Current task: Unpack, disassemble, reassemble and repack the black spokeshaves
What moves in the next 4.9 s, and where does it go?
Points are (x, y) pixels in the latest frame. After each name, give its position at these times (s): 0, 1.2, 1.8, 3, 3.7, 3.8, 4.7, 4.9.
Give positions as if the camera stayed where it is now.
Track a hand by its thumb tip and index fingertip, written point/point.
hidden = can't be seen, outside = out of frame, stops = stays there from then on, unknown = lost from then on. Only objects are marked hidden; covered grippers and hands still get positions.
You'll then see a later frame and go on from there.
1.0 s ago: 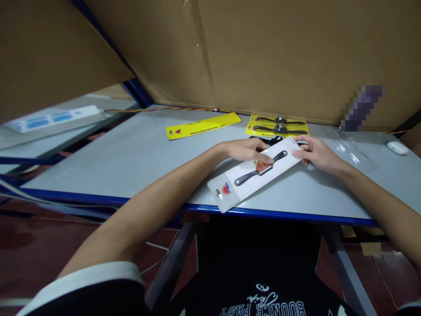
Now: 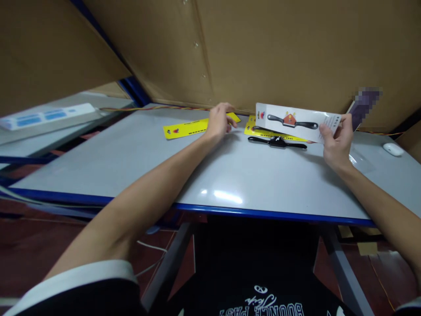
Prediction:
black spokeshave: (277, 142) (277, 142) (277, 142) (277, 142) (287, 155) (285, 154) (287, 148) (287, 142)
clear plastic blister shell: (355, 156) (355, 156) (357, 154) (286, 141) (288, 145) (287, 145) (292, 140) (292, 134)
left hand: (229, 98)/(233, 110) (254, 131)/(252, 115) (237, 126)/(234, 118) (258, 145)/(258, 144) (265, 151)/(268, 153) (264, 151)/(267, 152) (270, 143)/(265, 142) (268, 139)/(263, 134)

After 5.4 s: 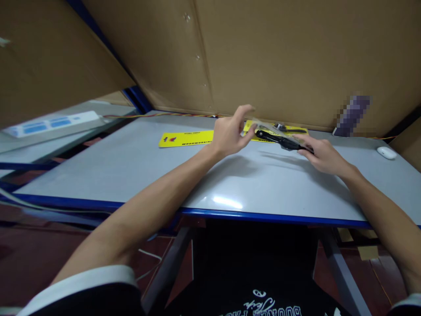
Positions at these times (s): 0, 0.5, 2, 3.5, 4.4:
yellow and white backing card: (199, 138) (199, 138) (217, 136) (220, 134) (221, 150)
black spokeshave: (285, 142) (294, 172) (299, 160) (295, 153) (296, 154)
clear plastic blister shell: (283, 137) (294, 172) (299, 162) (294, 155) (295, 157)
left hand: (254, 127)/(252, 111) (233, 130)/(228, 132) (251, 128)/(245, 132) (257, 133)/(247, 137) (259, 145)/(249, 148)
right hand: (298, 151)/(289, 137) (303, 174)/(288, 169) (302, 165)/(295, 158) (300, 148)/(293, 145) (299, 145)/(294, 149)

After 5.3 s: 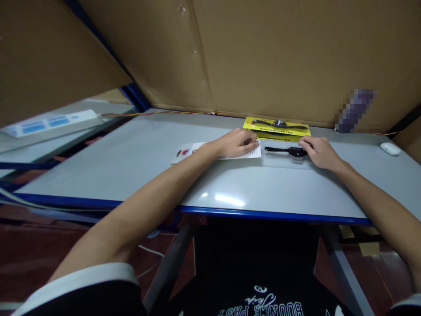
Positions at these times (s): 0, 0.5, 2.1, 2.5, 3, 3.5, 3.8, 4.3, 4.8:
yellow and white backing card: (218, 150) (223, 148) (238, 133) (235, 130) (236, 132) (243, 135) (247, 137) (251, 139) (259, 145)
black spokeshave: (297, 152) (294, 153) (297, 143) (293, 141) (285, 140) (284, 143) (288, 147) (291, 152) hidden
clear plastic blister shell: (295, 154) (293, 155) (297, 145) (293, 143) (286, 144) (287, 146) (291, 150) (294, 155) (300, 156)
left hand: (258, 145)/(248, 147) (263, 141)/(255, 148) (215, 111)/(215, 116) (215, 111)/(216, 117) (217, 114)/(217, 116) (226, 120)/(226, 119) (230, 121)/(230, 120) (235, 124)/(235, 124) (245, 132)/(244, 131)
right hand: (300, 142)/(297, 148) (298, 144)/(295, 147) (315, 137)/(325, 147) (310, 138)/(317, 137) (309, 135)/(309, 134) (306, 138)/(304, 138) (304, 140)/(300, 141) (303, 148)/(292, 142) (300, 154)/(291, 144)

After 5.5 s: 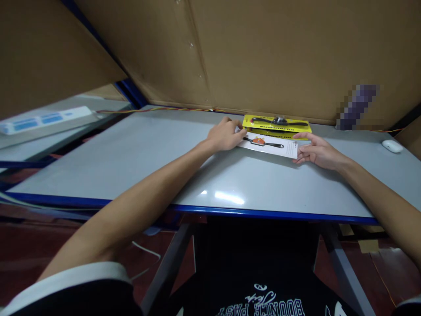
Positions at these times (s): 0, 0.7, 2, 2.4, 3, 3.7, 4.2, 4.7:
yellow and white backing card: (257, 142) (262, 142) (271, 144) (271, 145) (271, 147) (268, 149) (270, 149) (266, 147)
left hand: (245, 130)/(243, 130) (248, 134)/(245, 131) (268, 146)/(267, 143) (268, 146)/(266, 142) (268, 148)/(267, 144) (267, 158)/(271, 149) (260, 156)/(277, 150) (256, 149)/(268, 150)
right hand: (296, 152)/(293, 138) (297, 150)/(295, 139) (346, 123)/(351, 128) (343, 121)/(351, 128) (349, 125)/(350, 134) (350, 126)/(356, 136) (346, 127)/(356, 139) (344, 126)/(351, 136)

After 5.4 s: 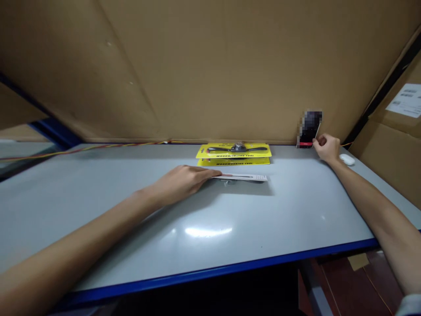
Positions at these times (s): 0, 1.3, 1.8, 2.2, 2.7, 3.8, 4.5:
yellow and white backing card: (221, 176) (214, 176) (215, 177) (213, 176) (213, 179) (211, 175) (207, 178)
clear plastic blister shell: (232, 182) (235, 182) (234, 182) (234, 181) hidden (266, 180) (263, 183)
left hand: (206, 178)/(222, 174) (215, 182)/(225, 175) (215, 182)/(225, 173) (213, 179)/(225, 174) (222, 179)/(232, 174) (202, 163)/(200, 169) (188, 157)/(183, 166)
right hand: (312, 140)/(315, 142) (309, 144)/(322, 125) (308, 146)/(318, 129) (280, 155)/(275, 157) (260, 176)/(270, 173) (257, 191)/(252, 174) (254, 198)/(247, 173)

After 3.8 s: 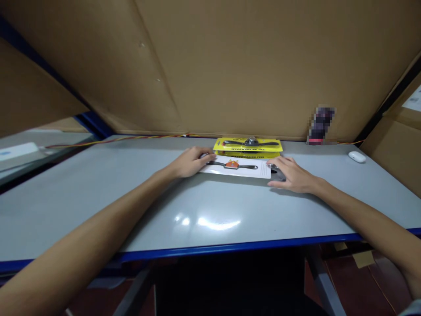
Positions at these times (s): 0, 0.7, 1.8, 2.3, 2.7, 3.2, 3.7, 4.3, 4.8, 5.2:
yellow and white backing card: (228, 166) (223, 168) (177, 163) (169, 162) (159, 165) stops
black spokeshave: (274, 171) (270, 174) (244, 171) (254, 166) (254, 164) (253, 166) (250, 177) (250, 182) stops
clear plastic blister shell: (276, 173) (273, 176) (246, 174) (253, 169) stops
left hand: (218, 156)/(214, 161) (205, 150)/(199, 157) (161, 144)/(147, 154) (197, 141)/(188, 149) (227, 158)/(225, 157) (223, 157)/(215, 163) (223, 159)/(212, 165) (224, 160)/(212, 166) (226, 161)/(214, 167) (226, 161)/(216, 167)
right hand: (267, 183)/(263, 167) (265, 189)/(259, 166) (269, 187)/(265, 160) (278, 166)/(270, 154) (276, 169)/(269, 152) (276, 170)/(276, 165) (280, 174)/(284, 175) (274, 184)/(281, 176) (275, 178)/(282, 176) (277, 179)/(284, 176)

